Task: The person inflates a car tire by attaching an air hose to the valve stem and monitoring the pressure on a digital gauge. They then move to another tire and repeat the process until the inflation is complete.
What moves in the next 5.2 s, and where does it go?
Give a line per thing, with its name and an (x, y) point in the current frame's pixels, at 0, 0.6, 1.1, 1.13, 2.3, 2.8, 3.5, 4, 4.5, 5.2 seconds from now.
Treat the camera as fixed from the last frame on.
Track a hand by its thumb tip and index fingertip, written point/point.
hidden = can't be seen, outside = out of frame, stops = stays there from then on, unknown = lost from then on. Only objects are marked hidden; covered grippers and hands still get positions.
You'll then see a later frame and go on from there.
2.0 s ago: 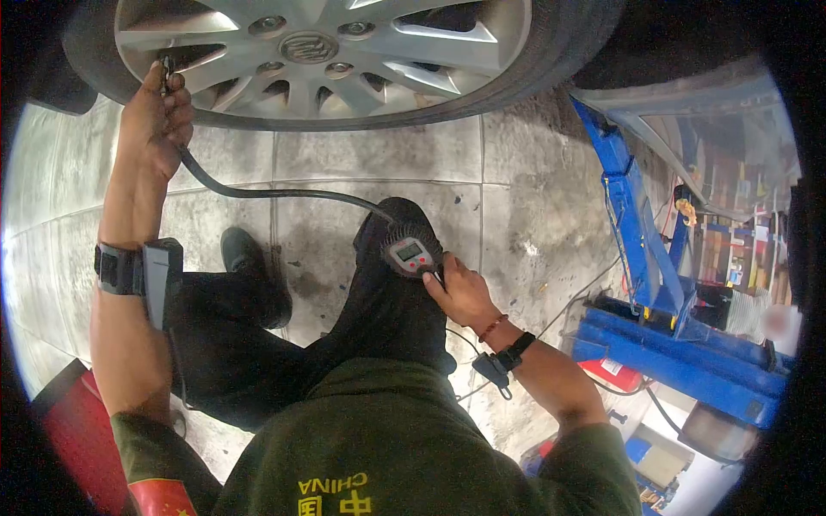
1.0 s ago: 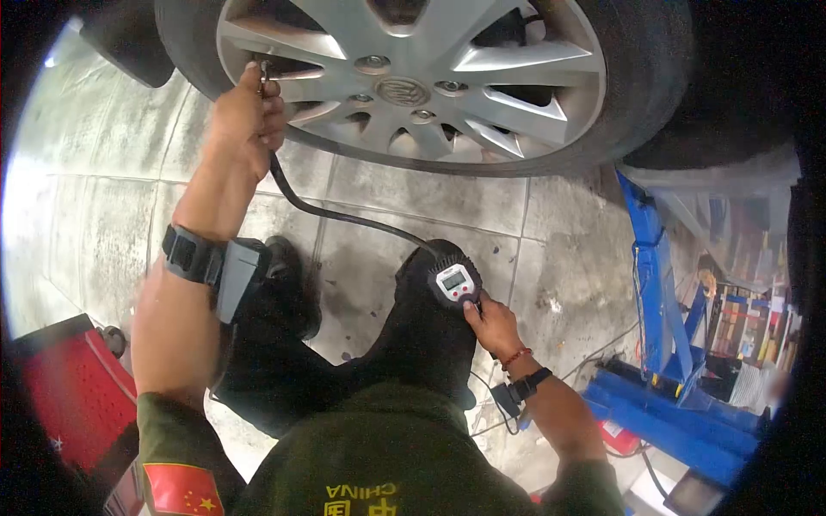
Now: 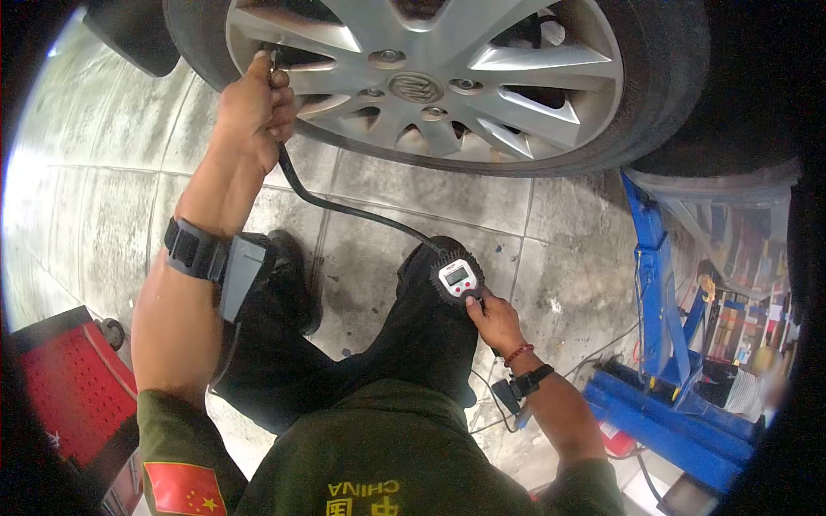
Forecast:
digital tire inflator gauge with black hose: (457, 277) (459, 278) (459, 280) (459, 280) (459, 285) (450, 286) hidden hidden hidden (479, 309)
left hand: (266, 53)/(277, 77) (268, 54)/(277, 77) (267, 55)/(282, 75) (267, 55)/(282, 75) (266, 53)/(278, 74) (262, 53)/(275, 77) (251, 54)/(273, 81) (261, 57)/(277, 73) (265, 53)/(280, 73) (262, 107)/(291, 135)
right hand: (468, 299)/(477, 296) (467, 300)/(478, 296) (471, 296)/(477, 295) (471, 296)/(476, 295) (464, 309)/(480, 307) (464, 307)/(476, 300) (465, 304)/(465, 298) (463, 323)/(481, 302) (467, 323)/(488, 305) (469, 348)/(483, 328)

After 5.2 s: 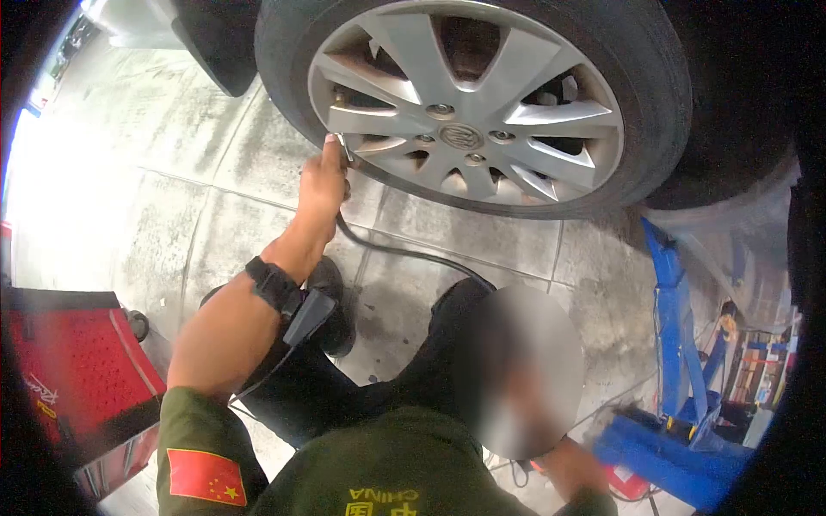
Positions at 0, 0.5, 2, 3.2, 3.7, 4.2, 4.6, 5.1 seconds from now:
digital tire inflator gauge with black hose: (506, 333) (551, 366) (527, 378) stops
left hand: (332, 139)/(354, 167) (326, 154)/(332, 165) (333, 104)/(341, 107) (332, 102)/(346, 101) (340, 95)/(346, 105) (329, 98)/(347, 105) stops
right hand: (494, 375)/(508, 358) (529, 397)/(541, 377) (509, 405)/(525, 384) stops

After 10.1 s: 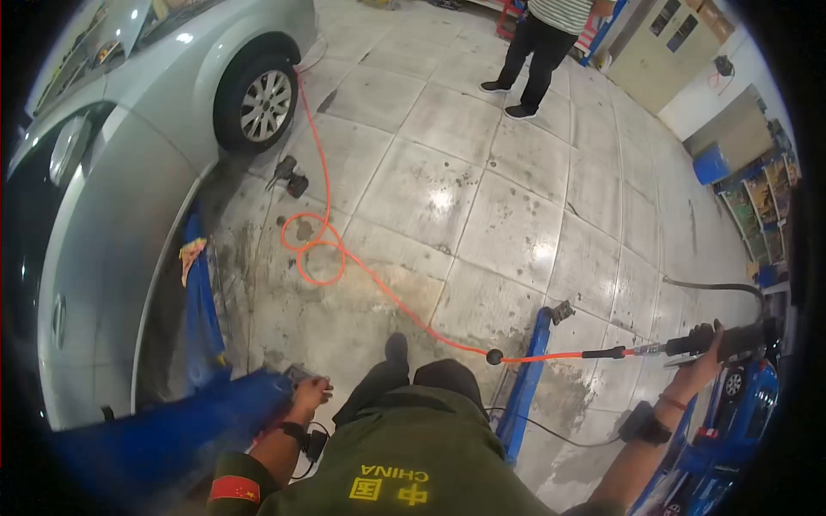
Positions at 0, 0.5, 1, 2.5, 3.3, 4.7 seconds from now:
digital tire inflator gauge with black hose: (749, 338) (625, 126) (525, 73) outside outside (134, 51)
orange air hose: (361, 264) (392, 119) (372, 87) outside outside hidden
left hand: (326, 381)/(328, 385) (337, 231)/(336, 240) (356, 126)/(357, 132) outside outside (130, 55)/(131, 58)
right hand: (718, 330)/(714, 322) (603, 127)/(604, 130) (523, 81)/(522, 79) outside outside (138, 47)/(138, 48)

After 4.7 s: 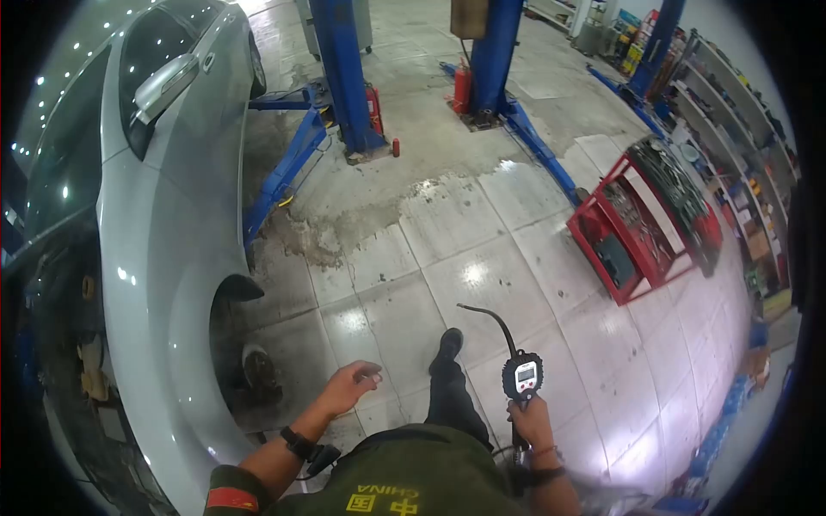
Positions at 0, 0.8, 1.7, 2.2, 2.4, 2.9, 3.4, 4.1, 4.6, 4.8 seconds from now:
digital tire inflator gauge with black hose: (523, 375) (498, 101) (422, 27) (377, 12) (357, 4) (324, 0) (320, 18) (297, 19) (306, 21) (308, 22)
orange air hose: hidden hidden hidden hidden (360, 17) (344, 1) (324, 7) (300, 17) (295, 29) (293, 34)
left hand: (378, 378)/(379, 371) (381, 145)/(382, 152) (382, 42)/(384, 46) (349, 44)/(351, 48) (341, 35)/(343, 38) (304, 30)/(306, 35) (262, 46)/(265, 47) (273, 47)/(281, 51) (256, 63)/(255, 64) (252, 66)/(251, 66)
right hand: (512, 403)/(515, 401) (499, 106)/(505, 111) (426, 26)/(428, 29) (382, 13)/(384, 14) (364, 4)/(365, 4) outside (323, 14)/(323, 15) (299, 14)/(299, 15) (308, 16)/(308, 18) (310, 17)/(310, 19)

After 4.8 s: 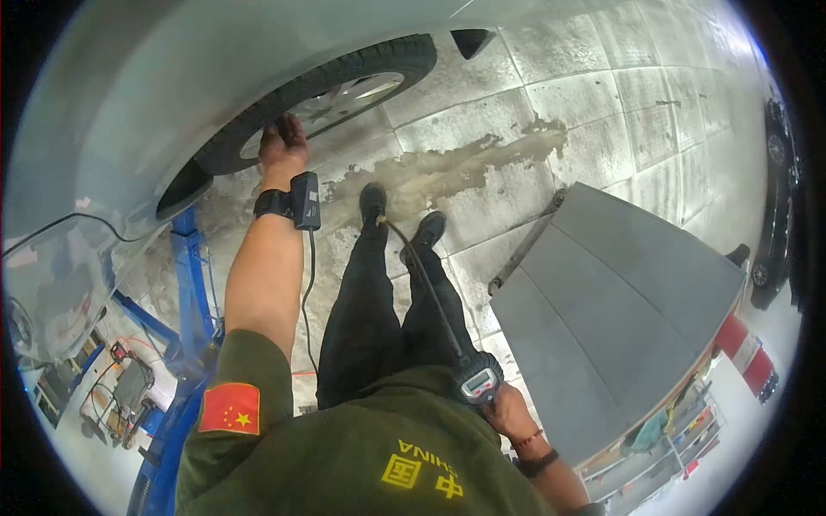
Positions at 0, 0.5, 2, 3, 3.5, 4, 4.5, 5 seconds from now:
digital tire inflator gauge with black hose: (478, 379) (479, 374) (469, 374) (468, 374) (472, 394) (493, 380) (477, 367) (489, 352)
left hand: (267, 126)/(271, 117) (283, 116)/(281, 121) (272, 120)/(283, 122) (277, 122)/(282, 126) (312, 182)/(326, 189) (286, 161)/(320, 146) (277, 143)/(300, 133) (278, 143)/(294, 136)
right hand: (482, 406)/(489, 395) (477, 401)/(478, 386) (466, 401)/(475, 388) (464, 401)/(473, 385) (465, 405)/(459, 382) (498, 408)/(504, 402) (475, 396)/(479, 390) (483, 382)/(489, 377)

